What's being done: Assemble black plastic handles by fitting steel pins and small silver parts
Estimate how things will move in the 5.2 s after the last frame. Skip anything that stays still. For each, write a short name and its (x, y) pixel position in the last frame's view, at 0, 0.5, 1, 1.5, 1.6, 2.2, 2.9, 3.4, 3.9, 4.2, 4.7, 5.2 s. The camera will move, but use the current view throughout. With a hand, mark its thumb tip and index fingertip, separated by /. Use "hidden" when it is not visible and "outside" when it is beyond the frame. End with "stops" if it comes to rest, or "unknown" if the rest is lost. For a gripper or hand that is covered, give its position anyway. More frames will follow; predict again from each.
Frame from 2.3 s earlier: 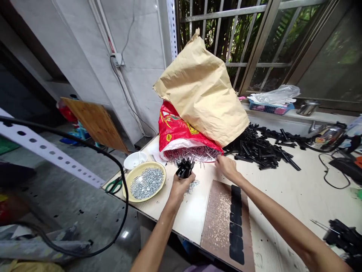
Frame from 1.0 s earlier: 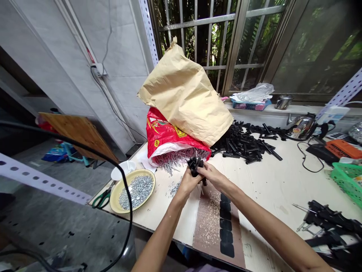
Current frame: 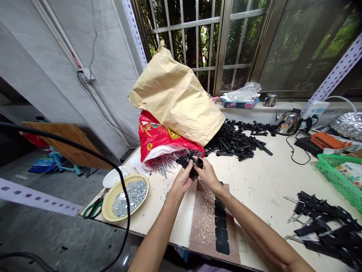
bunch of black plastic handles: (192, 165) (190, 162) (194, 165) (196, 161) (198, 161) (196, 144) (215, 162) (214, 167) stops
black plastic handle with steel pin: hidden hidden hidden hidden hidden hidden hidden (237, 214) (241, 193) (237, 191) (218, 191) (218, 193)
left hand: (194, 160)/(195, 160) (199, 166)/(196, 163) (197, 161)/(199, 159) (208, 173)/(204, 162) (209, 174)/(204, 163) (208, 153)/(203, 148) (214, 162)/(219, 151) (235, 199)/(248, 187) (177, 178)/(179, 179) (177, 180)/(179, 181) (186, 175)/(186, 177) (194, 182)/(194, 183)
right hand: (195, 165)/(192, 155) (196, 171)/(190, 160) (196, 159)/(191, 158) (200, 163)/(200, 151) (198, 166)/(200, 152) (231, 164)/(233, 155) (252, 163)/(247, 160) (231, 178)/(225, 176) (233, 184)/(231, 182) (231, 185)/(229, 184) (205, 185)/(200, 179) (203, 187)/(197, 183)

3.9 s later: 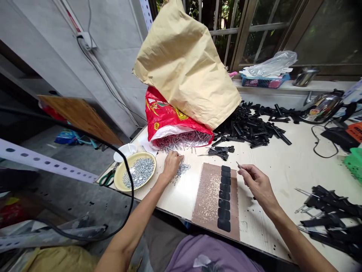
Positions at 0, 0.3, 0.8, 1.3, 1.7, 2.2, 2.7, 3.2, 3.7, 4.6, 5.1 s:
black plastic handle with steel pin: (249, 180) (245, 178) (225, 176) (225, 178) (228, 181) (231, 181) (230, 180) (250, 184) (252, 196) (253, 189) (254, 180)
left hand: (182, 159)/(184, 160) (182, 160)/(184, 162) (192, 157)/(192, 159) (200, 165)/(200, 165) (202, 170)/(203, 167) (205, 171)/(205, 169) (209, 173)/(208, 171) (218, 173)/(216, 166) (216, 169)/(218, 166) stops
right hand: (242, 170)/(239, 168) (239, 172)/(236, 170) (212, 168)/(206, 162) (209, 171)/(203, 165) (211, 175)/(209, 172) (213, 174)/(211, 172) (215, 177)/(211, 176) (234, 178)/(230, 176) (238, 192)/(233, 194) (237, 186)/(233, 189) (238, 179)/(235, 181)

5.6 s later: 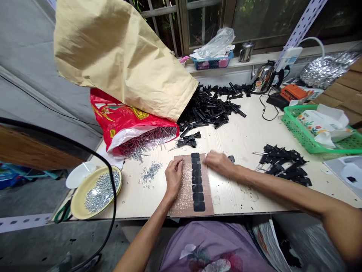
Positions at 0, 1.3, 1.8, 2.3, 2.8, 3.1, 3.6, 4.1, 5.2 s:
black plastic handle with steel pin: hidden (185, 142) (189, 152) (190, 159) (193, 160) (196, 161) (201, 161) (200, 161) (217, 154)
left hand: (183, 162)/(185, 159) (148, 164)/(152, 164) (149, 165)/(153, 167) (152, 161)/(154, 163) (163, 159)/(164, 159) (167, 160)/(168, 157) (173, 159)/(174, 155) (173, 158)/(173, 154) (183, 162)/(181, 156)
right hand: (206, 168)/(205, 171) (180, 146)/(173, 142) (182, 152)/(175, 149) (179, 159)/(175, 158) (177, 161)/(174, 160) (180, 161)/(177, 160) (183, 160)/(183, 159) (183, 160)/(182, 159) (206, 163)/(205, 166)

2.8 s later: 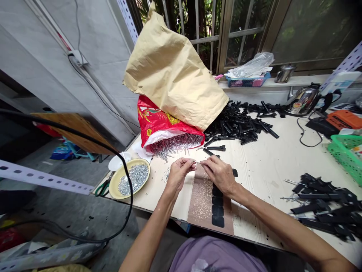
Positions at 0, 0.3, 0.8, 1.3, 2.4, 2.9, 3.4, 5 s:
black plastic handle with steel pin: (221, 168) (223, 170) (228, 171) (227, 172) (244, 168) (243, 191) (245, 185) hidden
black plastic handle with steel pin: (210, 153) (210, 153) (210, 153) (210, 153) (210, 153) (210, 153) (210, 153) (238, 152)
left hand: (193, 161)/(193, 162) (196, 163)/(196, 160) (202, 163)/(202, 160) (201, 162)/(201, 159) (208, 169)/(205, 163) (207, 169)/(204, 163) (207, 169)/(204, 163) (180, 168)/(182, 166)
right hand: (205, 166)/(201, 164) (208, 167)/(204, 165) (210, 167)/(210, 166) (210, 166)/(208, 166) (230, 175)/(229, 178) (229, 185)/(227, 189) (234, 186)/(232, 189) (226, 155)/(223, 155)

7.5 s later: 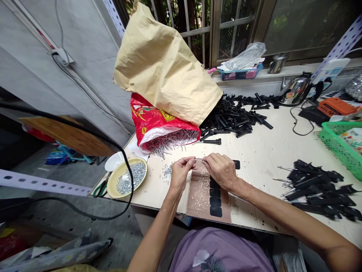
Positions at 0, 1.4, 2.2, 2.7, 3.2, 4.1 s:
black plastic handle with steel pin: (222, 163) (238, 161) (235, 173) (236, 178) (260, 170) hidden
black plastic handle with steel pin: (212, 141) (212, 141) (212, 141) (212, 141) (212, 141) (222, 146)
left hand: (195, 160)/(195, 158) (203, 162)/(196, 154) (202, 162)/(193, 154) (202, 162)/(193, 154) (201, 162)/(193, 154) (179, 166)/(182, 165)
right hand: (204, 161)/(206, 161) (225, 159)/(224, 159) (225, 175)/(221, 179) (223, 176)/(221, 179) (245, 170)/(247, 173) (211, 144)/(210, 144)

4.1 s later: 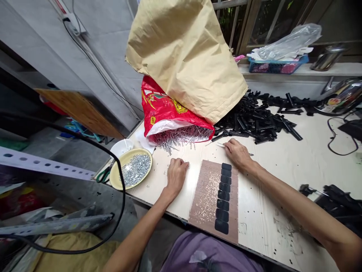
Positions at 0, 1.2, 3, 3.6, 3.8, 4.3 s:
black plastic handle with steel pin: (236, 150) (229, 173) hidden (254, 171) (254, 170) hidden
left hand: (187, 166)/(189, 165) (198, 166)/(199, 163) (213, 171)/(206, 159) (212, 170)/(205, 158) stops
right hand: (226, 147)/(223, 146) (211, 171)/(206, 167) unknown

